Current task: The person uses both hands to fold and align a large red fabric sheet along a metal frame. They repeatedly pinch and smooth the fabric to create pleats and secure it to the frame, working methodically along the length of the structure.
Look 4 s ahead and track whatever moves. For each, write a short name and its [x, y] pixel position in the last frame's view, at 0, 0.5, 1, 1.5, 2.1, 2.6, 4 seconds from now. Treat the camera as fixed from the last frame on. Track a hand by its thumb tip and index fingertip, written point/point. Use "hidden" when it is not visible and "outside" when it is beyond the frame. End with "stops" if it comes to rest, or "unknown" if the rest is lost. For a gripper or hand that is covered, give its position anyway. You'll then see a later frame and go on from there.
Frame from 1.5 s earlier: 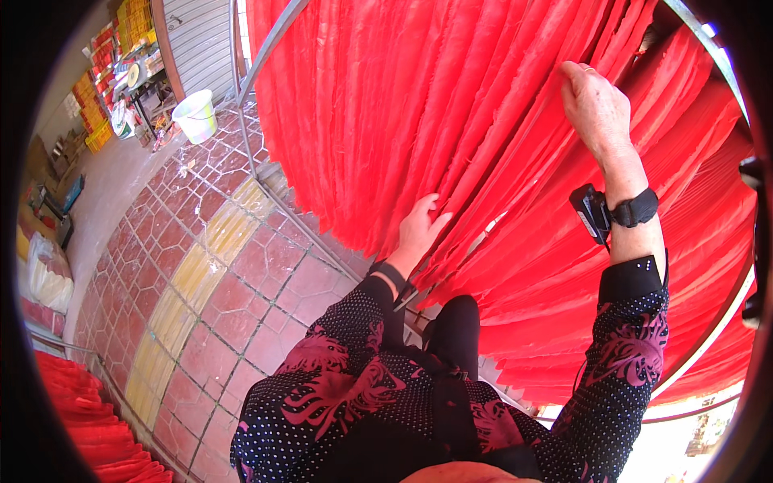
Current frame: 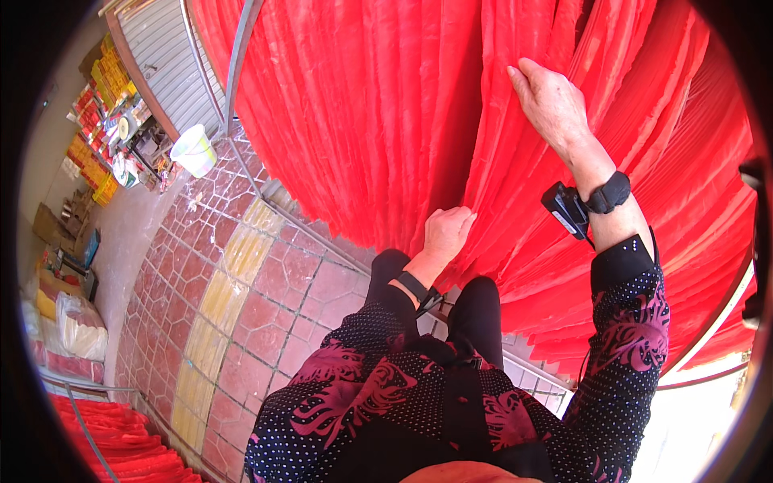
large red pleated fabric sheet: [501, 145] [501, 142] [496, 146] [502, 127] [504, 110] [506, 99] [509, 110]
left hand: [474, 215]/[466, 218] [471, 152]/[455, 136] [469, 94]/[468, 93] [485, 42]/[471, 47] [479, 15]/[470, 11] outside [494, 16]/[487, 14]
right hand: [511, 70]/[522, 75] [525, 74]/[528, 74] [529, 73]/[528, 72] [529, 73]/[528, 74] [534, 76]/[536, 82] stops

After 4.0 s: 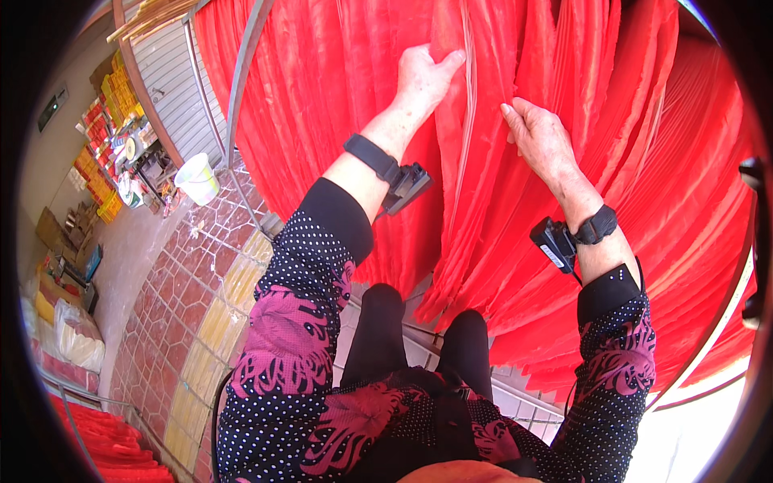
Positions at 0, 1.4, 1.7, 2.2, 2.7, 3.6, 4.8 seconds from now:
large red pleated fabric sheet: [481, 145] [485, 160] [487, 164] [494, 158] stops
left hand: [463, 54]/[458, 52] [465, 140]/[466, 134] [477, 141]/[479, 142] [480, 138]/[480, 138] [474, 134]/[475, 136] [477, 164]/[477, 164] [461, 186]/[467, 188]
right hand: [506, 108]/[510, 118] [476, 114]/[506, 108] [482, 128]/[506, 132] [478, 125]/[512, 115] [497, 124]/[514, 139] [481, 152]/[498, 148] [478, 192]/[501, 202]

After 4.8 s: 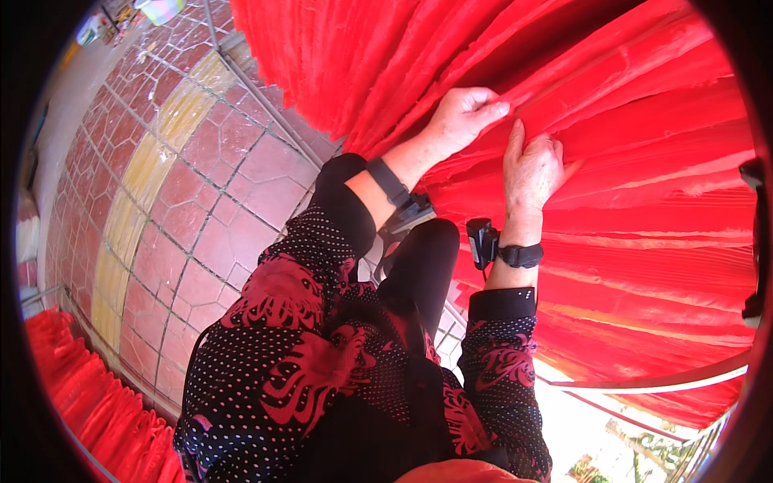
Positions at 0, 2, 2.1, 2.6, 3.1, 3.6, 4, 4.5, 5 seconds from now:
large red pleated fabric sheet: [550, 109] [527, 154] [527, 154] [524, 155] [516, 156] [514, 159] [501, 157] [472, 140] [476, 141]
left hand: [505, 109]/[506, 112] [481, 149]/[480, 144] [482, 149]/[480, 144] [478, 145]/[474, 140] [468, 150]/[464, 141] [460, 149]/[458, 140] [445, 128]/[443, 111] [443, 151]/[443, 145] [449, 145]/[446, 142]
right hand: [516, 124]/[529, 144] [465, 166]/[490, 161] [469, 162]/[492, 156] [497, 166]/[493, 166] [477, 160]/[485, 159] [474, 164]/[481, 164] [466, 173]/[461, 178] [444, 163]/[441, 158] [445, 167]/[443, 162]

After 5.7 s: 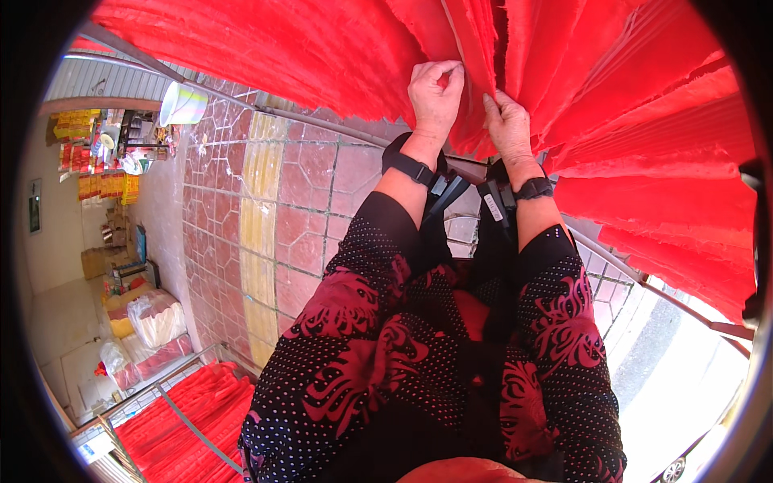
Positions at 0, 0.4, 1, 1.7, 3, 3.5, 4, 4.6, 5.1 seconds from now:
large red pleated fabric sheet: [489, 60] [485, 61] [470, 58] [474, 29] outside outside outside outside [500, 7]
left hand: [459, 68]/[457, 62] [463, 68]/[459, 61] [415, 58]/[398, 58] [421, 63]/[417, 64] [456, 73]/[444, 72] [449, 53]/[450, 52] [429, 49]/[433, 46] [425, 52]/[431, 51] [442, 57]/[450, 55]
right hand: [483, 97]/[481, 90] [483, 96]/[480, 91] [486, 100]/[485, 96] [490, 101]/[490, 96] [456, 9]/[477, 27] [465, 19]/[481, 38] [476, 17]/[491, 33] [476, 35]/[492, 48] [463, 57]/[483, 60]

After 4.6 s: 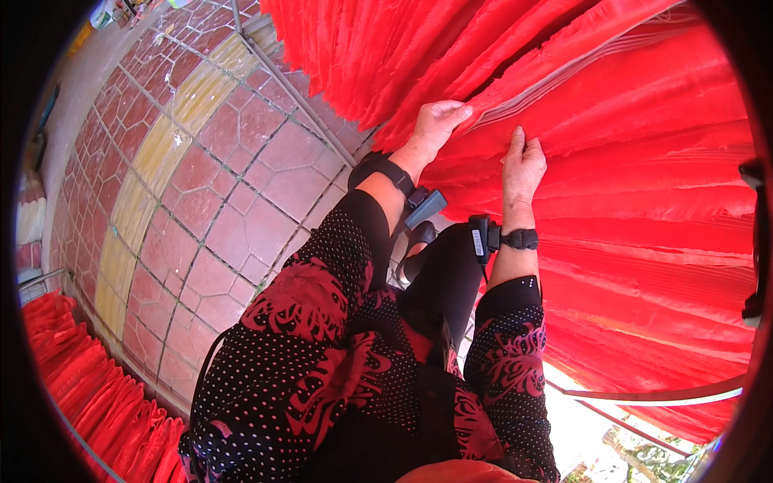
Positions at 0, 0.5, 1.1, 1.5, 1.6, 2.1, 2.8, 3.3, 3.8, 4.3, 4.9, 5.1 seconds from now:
large red pleated fabric sheet: [550, 109] [545, 123] [535, 128] [528, 133] [528, 133] [536, 129] [581, 65] [603, 48] [587, 58] [592, 73] [610, 80] [614, 83]
left hand: [473, 111]/[474, 112] [481, 123]/[484, 124] [475, 137]/[468, 126] [455, 128]/[448, 122] [454, 129]/[447, 122] [470, 129]/[462, 123] [519, 69]/[516, 62] [564, 48]/[573, 45] [545, 44]/[554, 44] [596, 13]/[585, 14] [664, 10]/outside [668, 5]/outside
right hand: [517, 128]/[514, 141] [490, 132]/[496, 142] [493, 145]/[495, 153] [497, 150]/[497, 156] [496, 151]/[497, 156] [490, 153]/[489, 156] [474, 149]/[476, 151] [514, 100]/[529, 94] [604, 62]/[600, 64] [620, 81]/[610, 82] [618, 87]/[604, 89] [618, 88]/[604, 92]

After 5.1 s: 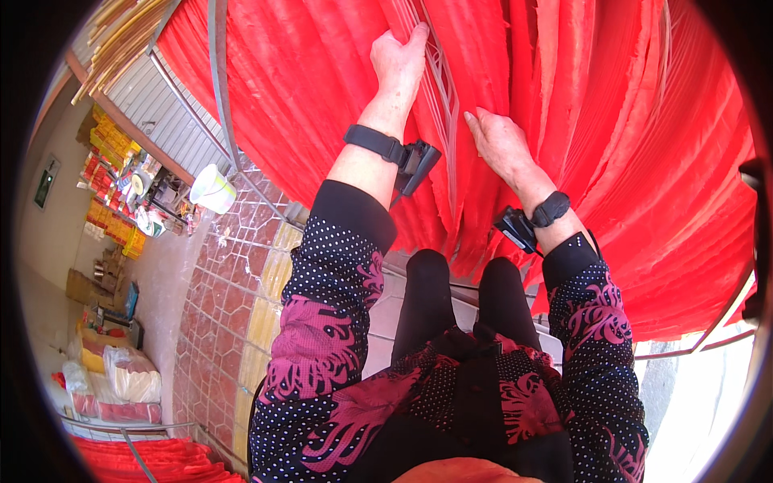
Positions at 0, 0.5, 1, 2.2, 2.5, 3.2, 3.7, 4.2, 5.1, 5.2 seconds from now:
large red pleated fabric sheet: [465, 115] [464, 130] [464, 149] [473, 120] [467, 112] [436, 120] [441, 130] [437, 98] [424, 85] [425, 86]
left hand: [423, 26]/[413, 28] [408, 34]/[394, 49] [442, 105]/[434, 104] [479, 179]/[473, 182] [425, 153]/[410, 146] [442, 146]/[438, 142] [412, 105]/[408, 106] [402, 81]/[404, 84] [394, 54]/[392, 63] [393, 37]/[384, 49]
right hand: [469, 115]/[473, 122] [472, 115]/[476, 119] [473, 123]/[477, 127] [435, 151]/[431, 129] [454, 142]/[458, 110] [427, 111]/[437, 97] [444, 106]/[450, 107] [447, 106]/[451, 112] [423, 34]/[428, 35] [422, 36]/[427, 39]

